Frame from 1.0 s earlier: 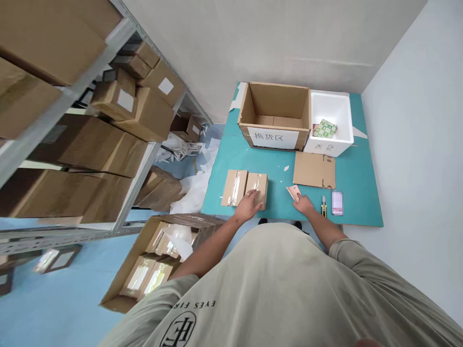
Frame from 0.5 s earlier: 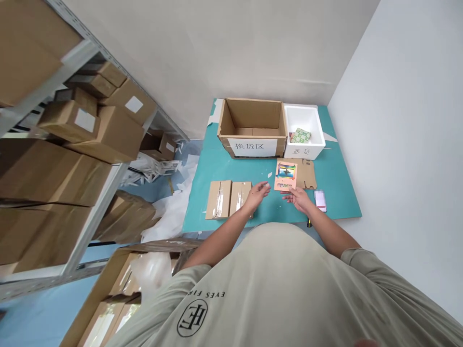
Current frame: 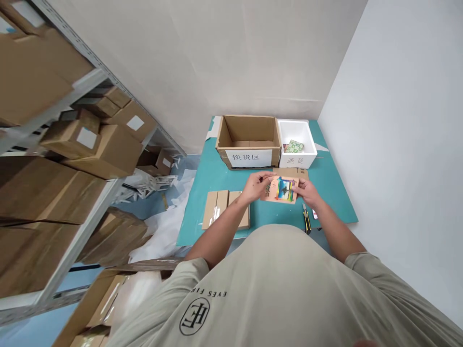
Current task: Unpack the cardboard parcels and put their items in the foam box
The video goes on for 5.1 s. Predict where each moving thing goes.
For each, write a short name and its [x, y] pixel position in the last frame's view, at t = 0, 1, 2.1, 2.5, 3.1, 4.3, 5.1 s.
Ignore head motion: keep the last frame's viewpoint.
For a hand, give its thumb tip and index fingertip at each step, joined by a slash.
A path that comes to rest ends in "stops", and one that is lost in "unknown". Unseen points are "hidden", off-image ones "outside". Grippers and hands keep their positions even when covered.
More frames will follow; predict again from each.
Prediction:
small orange picture box: [283, 189] [273, 175] [273, 171] [278, 176] [278, 177] [287, 181] [280, 181]
left hand: [277, 178]/[275, 176] [267, 175]/[268, 178] [267, 171]/[271, 175] [280, 181]/[279, 175] [277, 175]/[278, 175] [274, 185]/[275, 175] [274, 180]/[268, 171]
right hand: [288, 188]/[288, 184] [279, 186]/[279, 192] [281, 184]/[280, 181] [277, 191]/[276, 187] [284, 187]/[285, 189] [294, 177]/[289, 175] [285, 183]/[289, 179]

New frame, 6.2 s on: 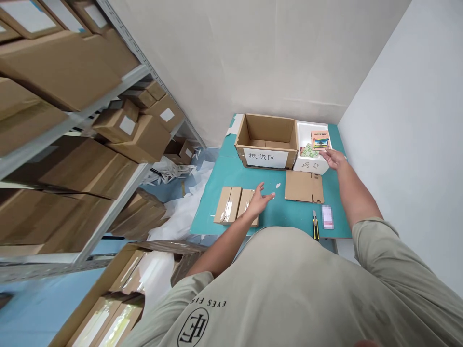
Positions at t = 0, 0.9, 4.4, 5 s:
small orange picture box: [320, 142] [314, 152] stops
narrow taped cardboard parcel: [248, 205] [248, 205] hidden [284, 205]
yellow and black utility knife: [315, 226] [315, 226] [287, 192] [290, 200]
left hand: [277, 191]/[265, 181] [270, 198]/[262, 192] unknown
right hand: [323, 148]/[325, 147] [307, 183]/[309, 181] [292, 200]/[294, 200] [295, 208]/[294, 207]

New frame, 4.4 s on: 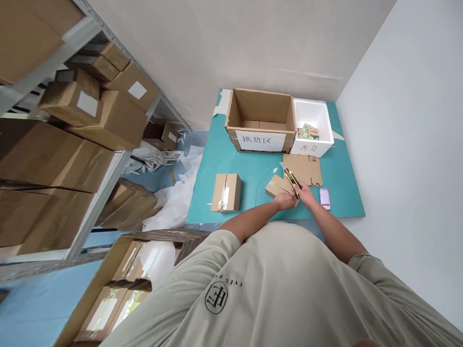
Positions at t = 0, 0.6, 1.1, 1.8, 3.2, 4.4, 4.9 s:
yellow and black utility knife: [292, 180] [293, 188] [281, 186] [280, 185] [314, 189] [308, 201] [312, 202]
right hand: [290, 184]/[292, 185] [293, 193]/[292, 191] [285, 189]/[283, 187] [282, 187]/[281, 185] [317, 192]/[315, 191] [302, 197]/[303, 199] [306, 201]/[307, 203]

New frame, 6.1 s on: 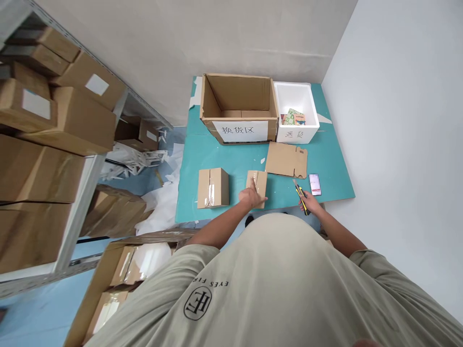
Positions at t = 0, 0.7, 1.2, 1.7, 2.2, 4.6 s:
yellow and black utility knife: [302, 198] [296, 195] [286, 191] [282, 188] [282, 187] [298, 201]
left hand: [266, 198]/[252, 179] [260, 199]/[272, 181] [258, 189]/[259, 175] [258, 189]/[259, 174] [258, 189]/[259, 174] [255, 191]/[257, 192]
right hand: [297, 193]/[299, 195] [292, 190]/[292, 192] [281, 186]/[281, 183] [277, 184]/[277, 181] [276, 185]/[276, 185] [272, 189]/[270, 188]

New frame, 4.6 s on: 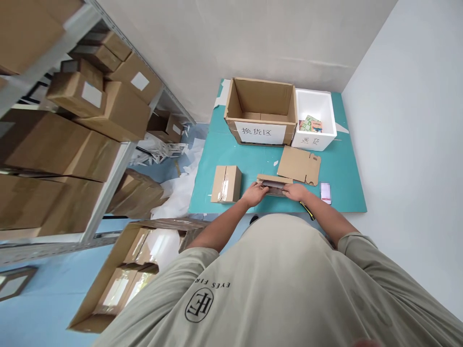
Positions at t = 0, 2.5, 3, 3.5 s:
right hand: [282, 192]/[280, 191] [289, 207]/[285, 209] [288, 209]/[285, 211] [286, 203]/[284, 206]

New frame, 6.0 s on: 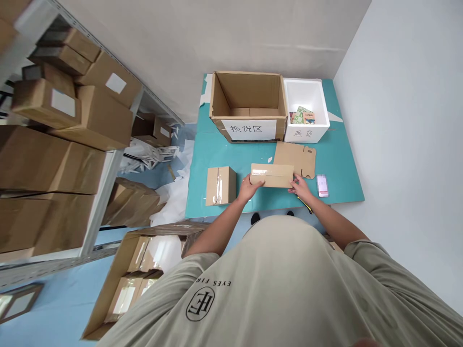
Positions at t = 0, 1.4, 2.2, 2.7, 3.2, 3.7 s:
yellow and black utility knife: [305, 204] [309, 203] [300, 191] stops
left hand: [263, 180]/[255, 174] [260, 197]/[251, 168] [274, 193]/[278, 169] [277, 194]/[281, 170] [282, 191]/[285, 173] [282, 190]/[284, 174]
right hand: [287, 180]/[289, 174] [308, 205]/[308, 205] [298, 190]/[299, 190] [296, 191]/[298, 193] [298, 194]/[298, 194] [295, 191]/[299, 194]

